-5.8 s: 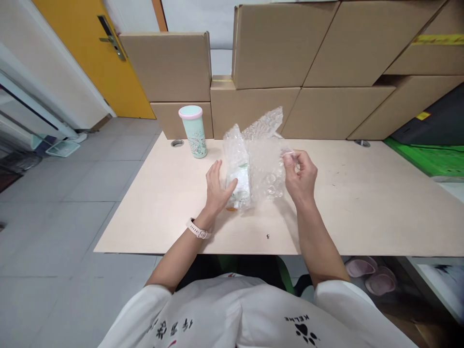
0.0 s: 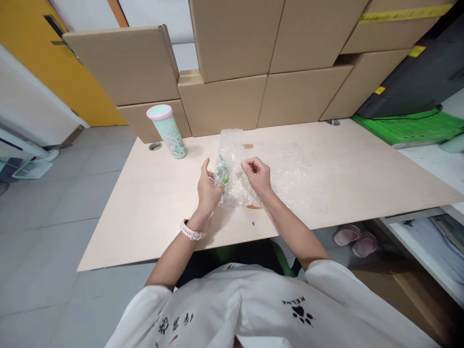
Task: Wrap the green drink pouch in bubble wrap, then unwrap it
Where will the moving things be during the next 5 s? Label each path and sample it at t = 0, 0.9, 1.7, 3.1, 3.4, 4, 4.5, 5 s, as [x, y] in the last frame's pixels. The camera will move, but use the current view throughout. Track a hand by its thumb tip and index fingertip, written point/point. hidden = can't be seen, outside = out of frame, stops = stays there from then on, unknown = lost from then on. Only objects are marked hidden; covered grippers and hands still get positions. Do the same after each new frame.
green and white drink pouch: [222, 176] [235, 177] [227, 183] [260, 182] [254, 183] [262, 185] [269, 182] [260, 190]
clear bubble wrap sheet: [261, 174] [255, 162] [248, 170] [263, 168] [258, 169] [268, 162] [261, 165] [252, 160]
left hand: [219, 186]/[208, 159] [227, 180]/[213, 168] [225, 182]/[211, 164] [262, 193]/[260, 177] [261, 193]/[256, 180] [254, 193]/[258, 170] [262, 187]/[260, 173] [266, 182]/[264, 179]
right hand: [241, 164]/[243, 170] [239, 172]/[244, 174] [240, 192]/[237, 187] [272, 196]/[266, 190] [267, 198]/[261, 189] [276, 199]/[269, 192] [276, 182]/[276, 184] [270, 187]/[270, 182]

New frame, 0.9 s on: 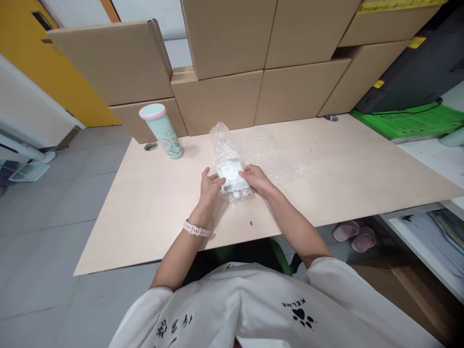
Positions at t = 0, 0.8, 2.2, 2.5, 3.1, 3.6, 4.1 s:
green and white drink pouch: [232, 177] [223, 184] [257, 181] [251, 183] [259, 185] [266, 181] [257, 190]
clear bubble wrap sheet: [252, 161] [245, 169] [260, 167] [255, 168] [265, 161] [258, 165] [249, 159]
left hand: [224, 180]/[209, 168] [222, 182]/[207, 164] [260, 193]/[257, 176] [258, 193]/[253, 180] [251, 193]/[254, 169] [259, 187]/[257, 172] [263, 182]/[260, 179]
right hand: [236, 172]/[241, 173] [237, 192]/[234, 187] [270, 195]/[263, 189] [265, 198]/[258, 188] [273, 198]/[266, 192] [273, 182]/[273, 183] [267, 187]/[267, 182]

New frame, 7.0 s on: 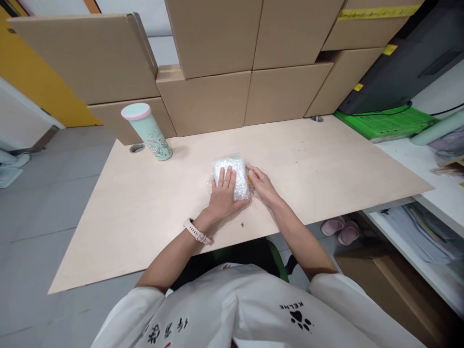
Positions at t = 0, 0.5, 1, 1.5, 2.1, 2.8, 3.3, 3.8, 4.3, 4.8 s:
green and white drink pouch: [231, 181] [234, 180] [237, 177] [245, 175] [222, 178] [208, 177] [232, 181] [226, 182] [227, 185] [227, 187]
clear bubble wrap sheet: [231, 179] [243, 172] [247, 164] [243, 160] [244, 172] [253, 174] [276, 176] [274, 172] [274, 171] [270, 171]
left hand: [250, 200]/[239, 171] [237, 186]/[224, 164] [228, 189]/[230, 177] [232, 182]/[229, 174] [237, 192]/[238, 180] [201, 182]/[198, 164] [211, 186]/[210, 174] [209, 186]/[211, 179] [210, 191]/[214, 179] [210, 194]/[214, 183]
right hand: [247, 169]/[244, 165] [254, 163]/[259, 147] [272, 144]/[268, 138] [253, 172]/[252, 173] [248, 192]/[246, 181] [279, 196]/[273, 192] [277, 182]/[275, 177] [232, 184]/[234, 169] [228, 187]/[230, 173] [229, 188]/[230, 174]

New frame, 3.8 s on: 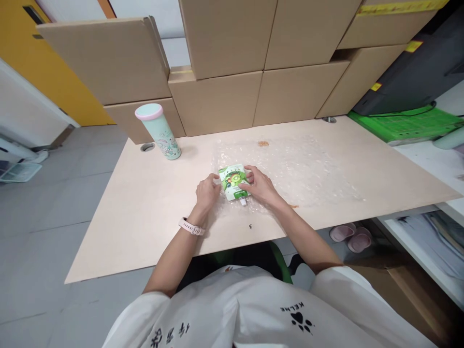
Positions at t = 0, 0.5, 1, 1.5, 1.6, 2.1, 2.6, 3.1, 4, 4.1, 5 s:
green and white drink pouch: [234, 183] [235, 186] [236, 188] [232, 192] [230, 194] [231, 194] [230, 190] [230, 189] [247, 185] stops
clear bubble wrap sheet: [284, 174] [284, 173] [281, 173] [280, 172] [279, 172] [281, 172] [281, 172] [280, 172] [278, 167] stops
left hand: [217, 187]/[219, 179] [219, 192]/[222, 180] [219, 194]/[223, 183] [217, 195]/[221, 184] [216, 196]/[220, 184] [216, 193]/[220, 184] [218, 190]/[219, 182] [222, 185]/[218, 177] [256, 207]/[261, 198] [255, 206]/[261, 198] [253, 205]/[249, 190]
right hand: [241, 186]/[243, 170] [237, 188]/[239, 174] [238, 189]/[239, 175] [235, 196]/[233, 182] [233, 198]/[232, 184] [234, 199]/[230, 186] [234, 193]/[231, 183] [239, 192]/[235, 191] [263, 175]/[258, 171] [258, 179]/[253, 177] [258, 184]/[251, 177]

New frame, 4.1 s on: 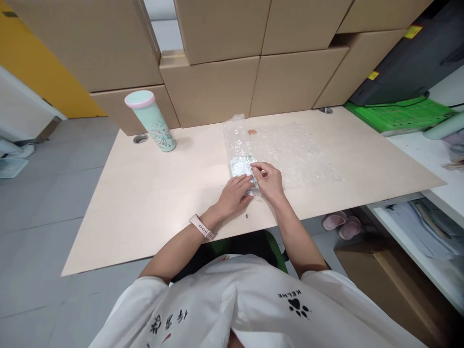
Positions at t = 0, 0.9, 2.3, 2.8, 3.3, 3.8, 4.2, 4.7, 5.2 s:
green and white drink pouch: [243, 175] [244, 175] [242, 173] [247, 171] [252, 171] [251, 174] [247, 177] [253, 177] [262, 197]
clear bubble wrap sheet: [274, 157] [274, 157] [253, 159] [250, 158] [247, 158] [248, 156] [250, 162] [260, 156] [257, 174]
left hand: [252, 196]/[257, 188] [250, 195]/[245, 181] [251, 192]/[249, 177] [254, 192]/[243, 163] [257, 193]/[261, 174] [251, 179]/[249, 166] [251, 181]/[241, 164] [256, 185]/[250, 165] [243, 172]/[255, 153]
right hand: [254, 169]/[249, 167] [254, 174]/[248, 168] [254, 173]/[252, 171] [254, 174]/[253, 179] [260, 186]/[255, 182] [265, 184]/[262, 180] [283, 182]/[276, 178] [276, 172]/[266, 166] [267, 186]/[262, 180]

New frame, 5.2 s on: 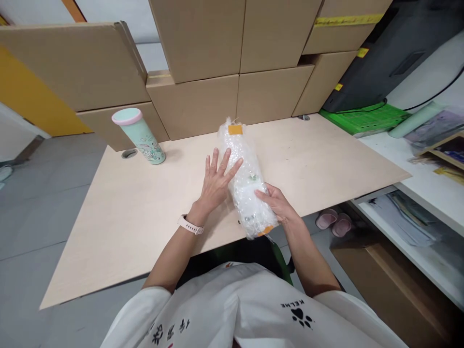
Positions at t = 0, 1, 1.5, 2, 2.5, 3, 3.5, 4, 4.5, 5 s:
green and white drink pouch: [253, 202] [242, 182] [239, 184] [235, 184] [235, 184] [255, 185] [256, 186] [256, 180] [228, 193] [228, 193]
clear bubble wrap sheet: [246, 180] [242, 179] [239, 182] [235, 183] [235, 183] [241, 152] [255, 163] [252, 162] [249, 174] [275, 173]
left hand: [231, 179]/[241, 160] [241, 177]/[239, 169] [239, 182]/[237, 163] [241, 183]/[241, 170] [223, 177]/[217, 168] [218, 172]/[221, 171] [220, 176]/[207, 166] [236, 176]/[239, 172] [202, 171]/[195, 160] [218, 186]/[217, 172]
right hand: [254, 190]/[250, 186] [255, 174]/[273, 152] [244, 181]/[250, 167] [247, 181]/[244, 170] [242, 187]/[243, 172] [287, 149]/[273, 135] [317, 139]/[341, 129] [262, 177]/[266, 166] [253, 186]/[251, 181] [286, 179]/[286, 177]

